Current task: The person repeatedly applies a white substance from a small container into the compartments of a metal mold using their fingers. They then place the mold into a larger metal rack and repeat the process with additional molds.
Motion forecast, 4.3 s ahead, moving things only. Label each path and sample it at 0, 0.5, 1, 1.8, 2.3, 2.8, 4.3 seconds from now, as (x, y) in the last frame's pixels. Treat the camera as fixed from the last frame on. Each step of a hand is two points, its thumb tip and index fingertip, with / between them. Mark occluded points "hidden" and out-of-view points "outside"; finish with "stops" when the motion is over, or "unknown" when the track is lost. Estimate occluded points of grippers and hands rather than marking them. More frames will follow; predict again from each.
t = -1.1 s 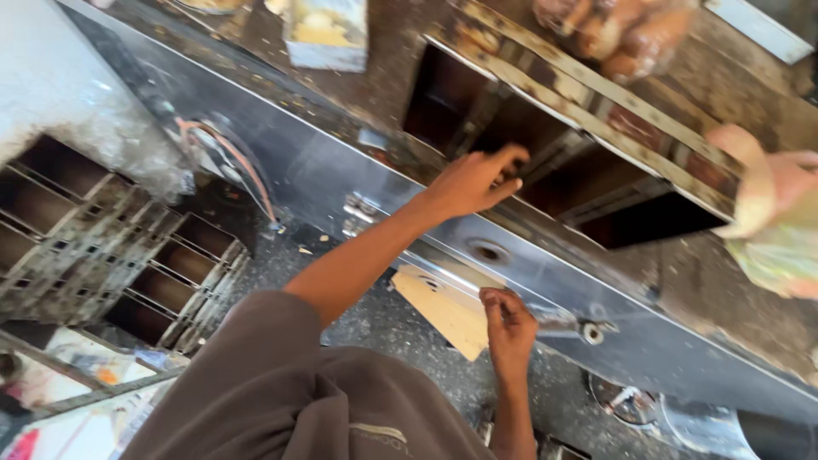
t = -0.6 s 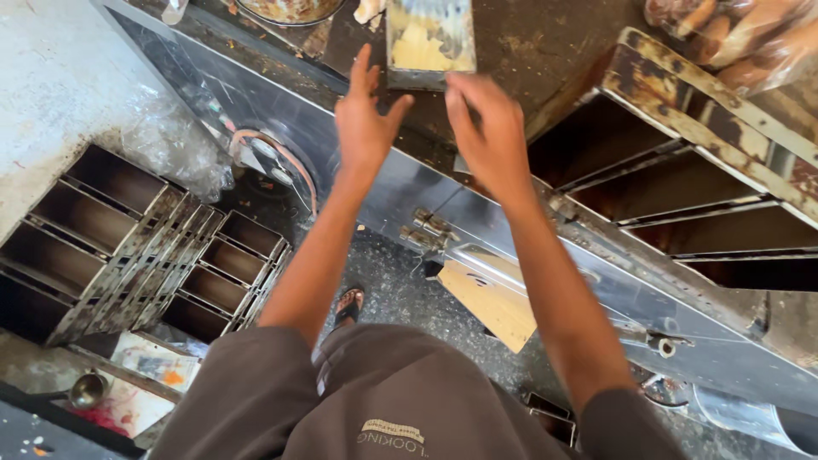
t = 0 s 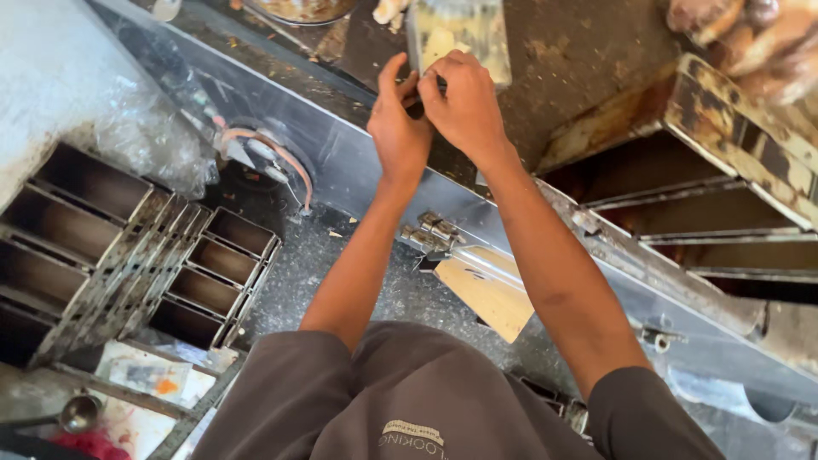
four-compartment metal loaf mold: (690, 192) (690, 192) (676, 197) (748, 241) (751, 243) (747, 249) (764, 254)
left hand: (431, 101)/(400, 59) (618, 157)/(654, 82) (687, 151)/(696, 119) (735, 212)/outside (724, 208)/outside (730, 219)/(816, 177) (733, 233)/(812, 193)
right hand: (426, 77)/(429, 79) (532, 263)/(533, 257) (610, 320)/(608, 317) (587, 285)/(590, 276) (548, 173)/(551, 167) (619, 230)/(627, 214) (683, 300)/(683, 293)

